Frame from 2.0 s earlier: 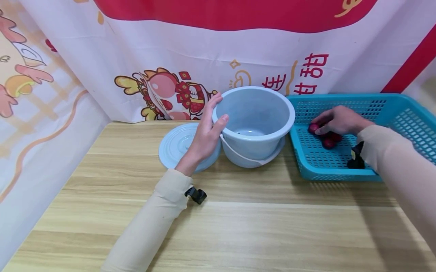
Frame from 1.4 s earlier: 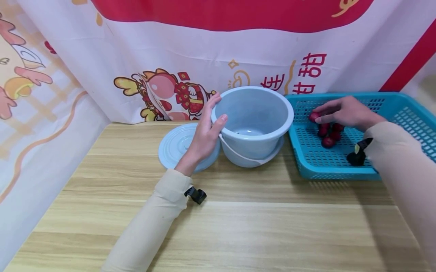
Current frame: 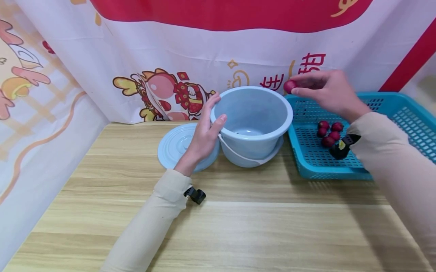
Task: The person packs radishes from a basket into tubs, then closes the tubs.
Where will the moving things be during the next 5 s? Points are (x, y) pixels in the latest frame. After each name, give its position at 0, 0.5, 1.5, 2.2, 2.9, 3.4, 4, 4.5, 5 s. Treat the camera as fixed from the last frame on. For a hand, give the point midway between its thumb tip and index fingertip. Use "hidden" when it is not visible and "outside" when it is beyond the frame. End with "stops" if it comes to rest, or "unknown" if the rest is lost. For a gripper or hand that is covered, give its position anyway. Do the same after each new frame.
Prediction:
small red radish: (290, 87) (272, 90) (260, 105) (258, 108) hidden hidden hidden hidden hidden
right hand: (288, 84) (271, 88) (258, 105) (257, 107) (258, 107) (260, 103) (297, 92) (316, 102) (317, 117)

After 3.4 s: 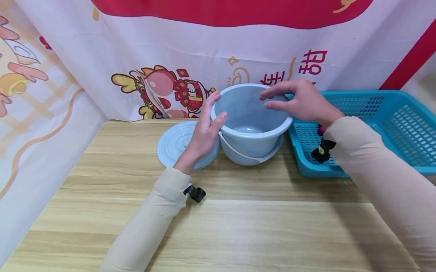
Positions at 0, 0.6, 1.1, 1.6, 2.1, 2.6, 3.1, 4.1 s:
right hand: (260, 100) (298, 90) (317, 100) (318, 115) (318, 122) (320, 125) (319, 127) (317, 121)

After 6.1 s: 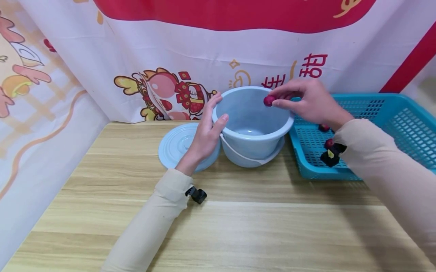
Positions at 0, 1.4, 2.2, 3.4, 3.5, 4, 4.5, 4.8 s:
small red radish: (269, 100) (261, 134) stops
right hand: (268, 100) (265, 107) (288, 93) (322, 119) (323, 120) (323, 123) (324, 127) (322, 128)

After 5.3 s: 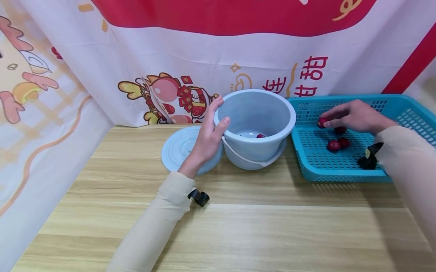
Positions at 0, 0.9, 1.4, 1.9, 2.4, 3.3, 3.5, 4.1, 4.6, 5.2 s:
small red radish: (323, 122) (299, 98) (285, 92) (272, 101) (271, 106) (240, 133) stops
right hand: (319, 121) (297, 94) (283, 90) (270, 100) (269, 105) (268, 107) (269, 107) (290, 96) (319, 102) (333, 114)

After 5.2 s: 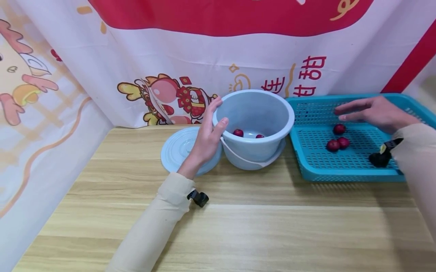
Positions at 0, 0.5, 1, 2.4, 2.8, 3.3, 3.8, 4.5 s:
small red radish: (339, 129) (339, 129) (339, 131) (327, 113) (313, 103) (294, 90) (274, 95) (262, 107)
right hand: (333, 114) (336, 121) (336, 126) (324, 113) (312, 99) (294, 87) (273, 93) (260, 105)

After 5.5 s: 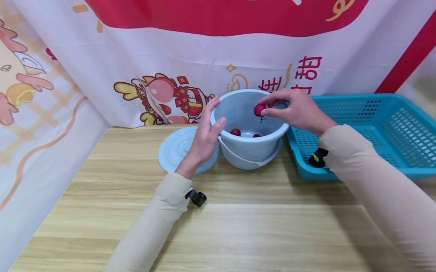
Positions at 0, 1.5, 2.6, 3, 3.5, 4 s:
small red radish: (260, 110) (245, 133) stops
small red radish: (339, 142) (339, 142) (339, 142) (339, 141) (337, 138) (329, 126)
right hand: (257, 109) (304, 102) (331, 134) (332, 139) (332, 136) (325, 125)

